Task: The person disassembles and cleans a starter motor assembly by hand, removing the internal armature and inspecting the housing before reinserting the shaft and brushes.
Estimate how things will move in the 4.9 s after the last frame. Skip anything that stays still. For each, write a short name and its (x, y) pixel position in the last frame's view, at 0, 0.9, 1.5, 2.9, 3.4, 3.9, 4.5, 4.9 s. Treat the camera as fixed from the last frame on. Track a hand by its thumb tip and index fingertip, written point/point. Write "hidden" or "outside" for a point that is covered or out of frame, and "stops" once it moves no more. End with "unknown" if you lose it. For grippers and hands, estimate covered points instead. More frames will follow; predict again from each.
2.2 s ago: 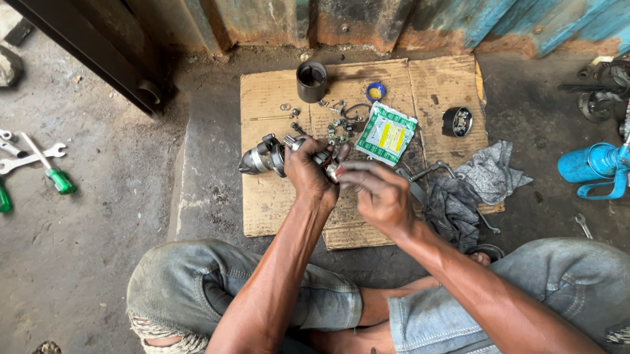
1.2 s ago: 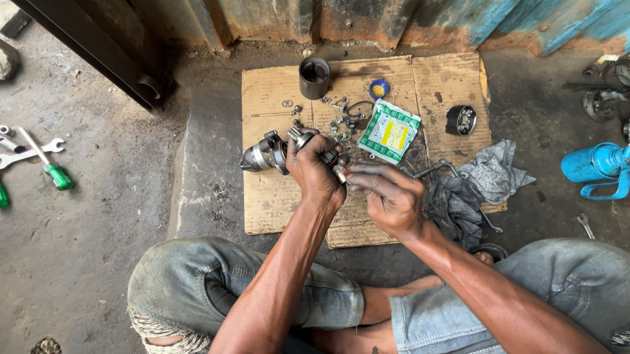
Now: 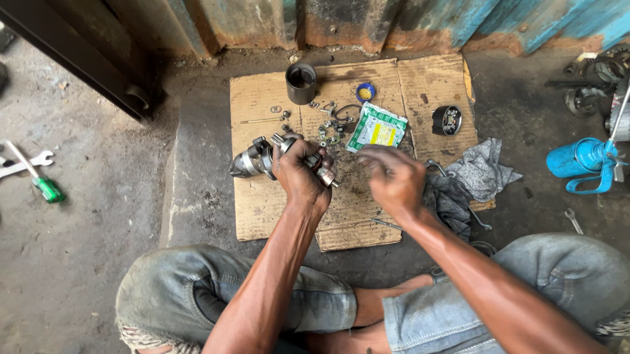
red sandpaper piece: (333, 174) (328, 174) (330, 177) hidden hidden (356, 164) (341, 181) (356, 176)
left hand: (311, 148)/(298, 141) (309, 145)/(299, 144) (309, 147)/(297, 144) (310, 150)/(299, 137) (308, 152)/(300, 137) (308, 143)/(305, 132) (312, 147)/(308, 141) (311, 150)/(311, 149)
right hand: (377, 155)/(361, 152) (347, 185)/(330, 181) (346, 180)/(331, 181) (364, 164)/(349, 165) (371, 161)/(357, 158) (351, 175)/(349, 151) (343, 174)/(335, 179) (343, 175)/(342, 180)

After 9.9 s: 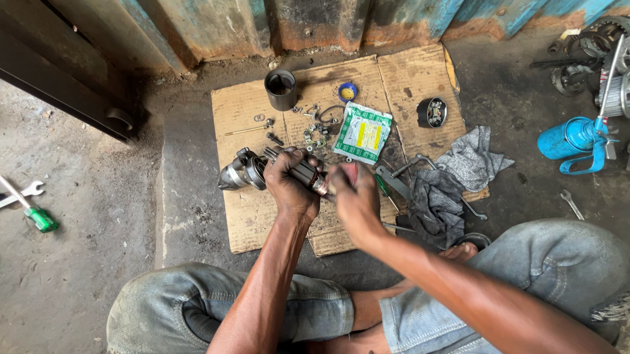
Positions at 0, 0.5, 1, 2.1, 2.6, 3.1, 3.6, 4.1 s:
red sandpaper piece: (348, 172) (343, 174) (354, 142) (349, 172) (345, 179) (347, 176) (356, 161) hidden
left hand: (295, 156)/(295, 152) (291, 155)/(292, 151) (287, 141)/(293, 146) (303, 160)/(300, 158) (301, 155)/(299, 159) (300, 154)/(299, 156) (307, 155)/(302, 156) (294, 155)/(291, 156)
right hand: (336, 173)/(333, 181) (330, 171)/(330, 185) (347, 141)/(343, 143) (336, 171)/(341, 165) (332, 177)/(338, 169) (332, 173)/(338, 165) (343, 168)/(344, 162) (397, 220)/(391, 220)

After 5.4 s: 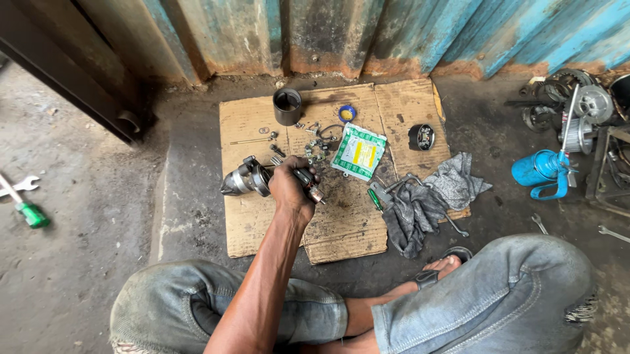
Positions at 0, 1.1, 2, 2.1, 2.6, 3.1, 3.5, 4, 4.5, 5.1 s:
starter motor armature: (300, 179) (306, 178) (305, 178) (305, 177) (308, 175) (314, 172) stops
left hand: (302, 161)/(300, 162) (305, 162)/(305, 162) (303, 162)/(300, 162) (304, 160)/(302, 161) (308, 159)/(308, 157) (314, 156)/(316, 155) stops
right hand: (530, 249)/(517, 232) (333, 194)/(329, 184) (348, 194)/(332, 190) (350, 200)/(334, 196) (349, 191)/(335, 190) (358, 189)/(344, 189) (351, 194)/(335, 190) (350, 194)/(338, 194) (346, 194)/(337, 198) (356, 192)/(341, 191)

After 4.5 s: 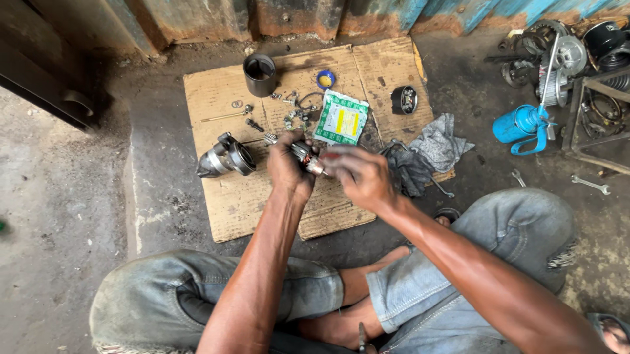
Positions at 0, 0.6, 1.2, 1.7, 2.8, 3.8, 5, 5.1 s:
red sandpaper piece: (332, 155) (335, 155) (333, 160) (326, 166) (322, 168) (319, 173) (317, 171) (325, 162)
right hand: (336, 169)/(326, 174) (345, 166)/(330, 167) (341, 166)/(333, 167) (341, 171)/(335, 174) (325, 177)/(327, 175) stops

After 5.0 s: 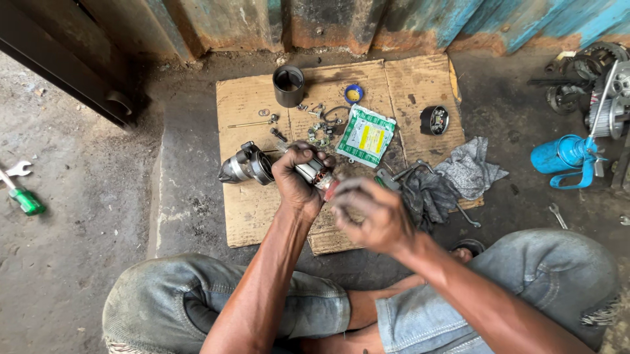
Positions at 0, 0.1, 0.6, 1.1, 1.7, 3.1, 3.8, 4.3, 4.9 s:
red sandpaper piece: (331, 189) (340, 180) (335, 193) (335, 194) (334, 196) hidden (332, 193) (345, 175) hidden
left hand: (307, 156)/(304, 148) (307, 154)/(306, 148) (303, 155)/(300, 148) (298, 150)/(298, 146) (307, 152)/(307, 149) (299, 152)/(299, 145) (303, 154)/(303, 144) (302, 154)/(303, 146) (308, 141)/(309, 137)
right hand: (340, 195)/(343, 194) (340, 196)/(342, 195) (341, 197)/(340, 194) (362, 175)/(362, 173) (337, 201)/(333, 193) (343, 198)/(345, 193) (336, 199)/(334, 192) (340, 195)/(336, 188) (366, 173)/(364, 167)

